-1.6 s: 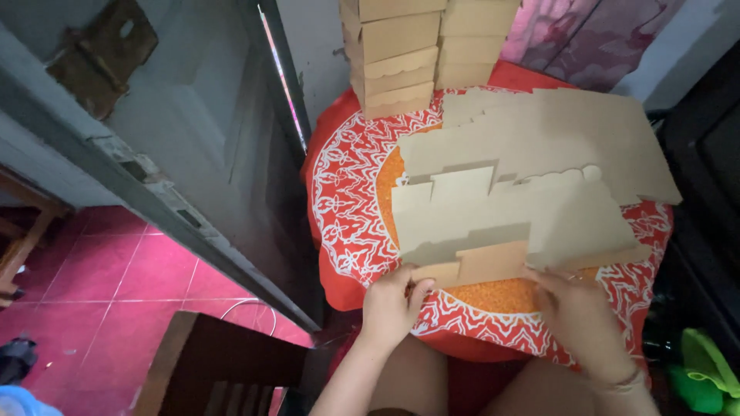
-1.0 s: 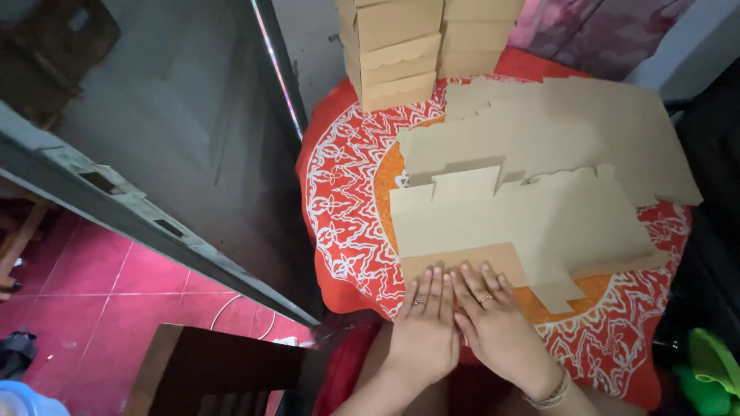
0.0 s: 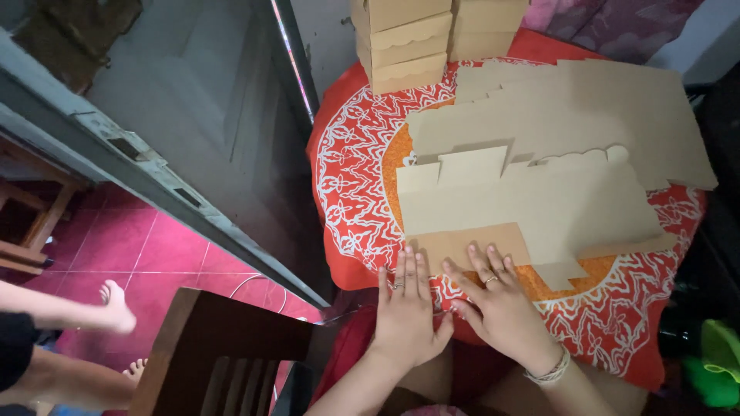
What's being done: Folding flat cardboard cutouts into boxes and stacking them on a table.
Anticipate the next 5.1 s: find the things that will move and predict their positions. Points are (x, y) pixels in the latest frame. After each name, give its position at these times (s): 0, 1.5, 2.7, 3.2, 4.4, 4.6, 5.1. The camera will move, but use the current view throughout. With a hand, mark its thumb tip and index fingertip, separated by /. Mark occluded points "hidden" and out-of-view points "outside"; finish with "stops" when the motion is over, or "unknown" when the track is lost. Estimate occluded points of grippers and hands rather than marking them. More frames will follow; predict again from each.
flat brown cardboard box cutout with scalloped edge: (523, 210) (514, 218) (511, 218) (510, 219) (490, 203) (491, 203) (481, 194)
left hand: (451, 314)/(421, 255) (442, 300)/(454, 295) (437, 322)/(467, 272) (426, 311)/(444, 257) (435, 283)/(414, 229) (427, 275)/(425, 224) (433, 259)/(419, 245)
right hand: (456, 302)/(445, 264) (480, 321)/(481, 305) (498, 320)/(483, 277) (518, 306)/(485, 291) (517, 308)/(505, 277) (526, 300)/(507, 281) (563, 275)/(557, 271)

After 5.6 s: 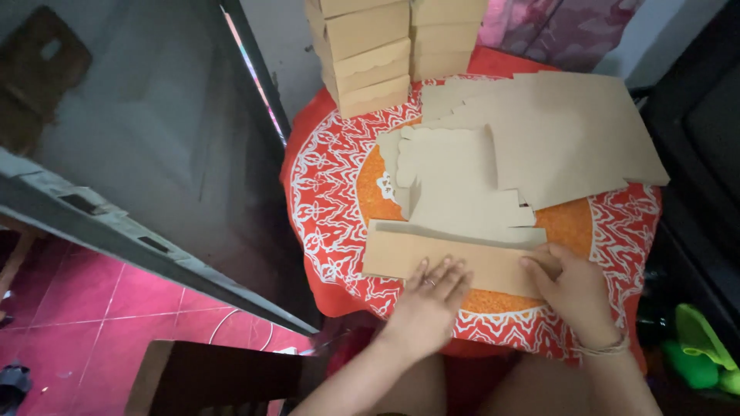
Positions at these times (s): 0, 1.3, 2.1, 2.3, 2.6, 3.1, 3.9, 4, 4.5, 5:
flat brown cardboard box cutout with scalloped edge: (459, 208) (457, 207) (456, 209) (457, 209) (459, 208) (459, 209) (460, 212) (461, 211) (457, 212) (455, 236)
left hand: (444, 308)/(466, 272) (468, 331)/(448, 274) (430, 317)/(401, 270) (448, 320)/(419, 272) (467, 332)/(466, 279) (438, 317)/(423, 274) (432, 313)/(423, 277) (415, 309)/(406, 278) (421, 294)/(413, 231) (446, 353)/(429, 303)
right hand: (527, 262)/(531, 259) (468, 314)/(471, 279) (500, 314)/(501, 286) (491, 310)/(503, 285) (472, 306)/(469, 283) (519, 307)/(511, 286) (508, 307)/(502, 287) (521, 309)/(516, 289) (498, 295)/(513, 238) (514, 356)/(523, 348)

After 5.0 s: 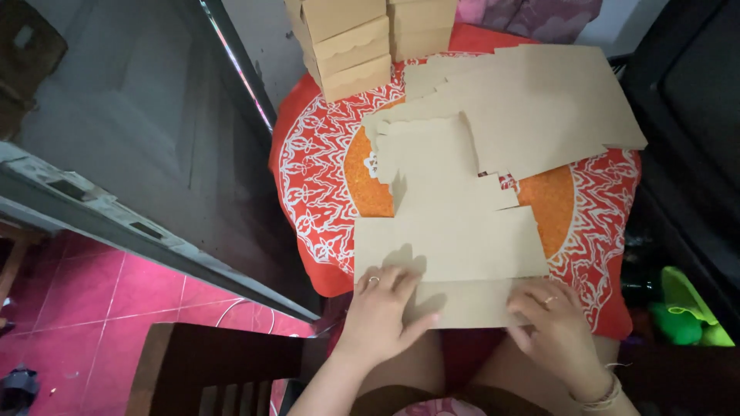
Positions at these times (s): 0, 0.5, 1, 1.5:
left hand: (436, 319)/(419, 274) (436, 310)/(427, 251) (424, 308)/(429, 262) (422, 291)/(424, 278)
right hand: (503, 319)/(511, 311) (475, 308)/(473, 262) (465, 307)/(453, 266) (466, 290)/(454, 264)

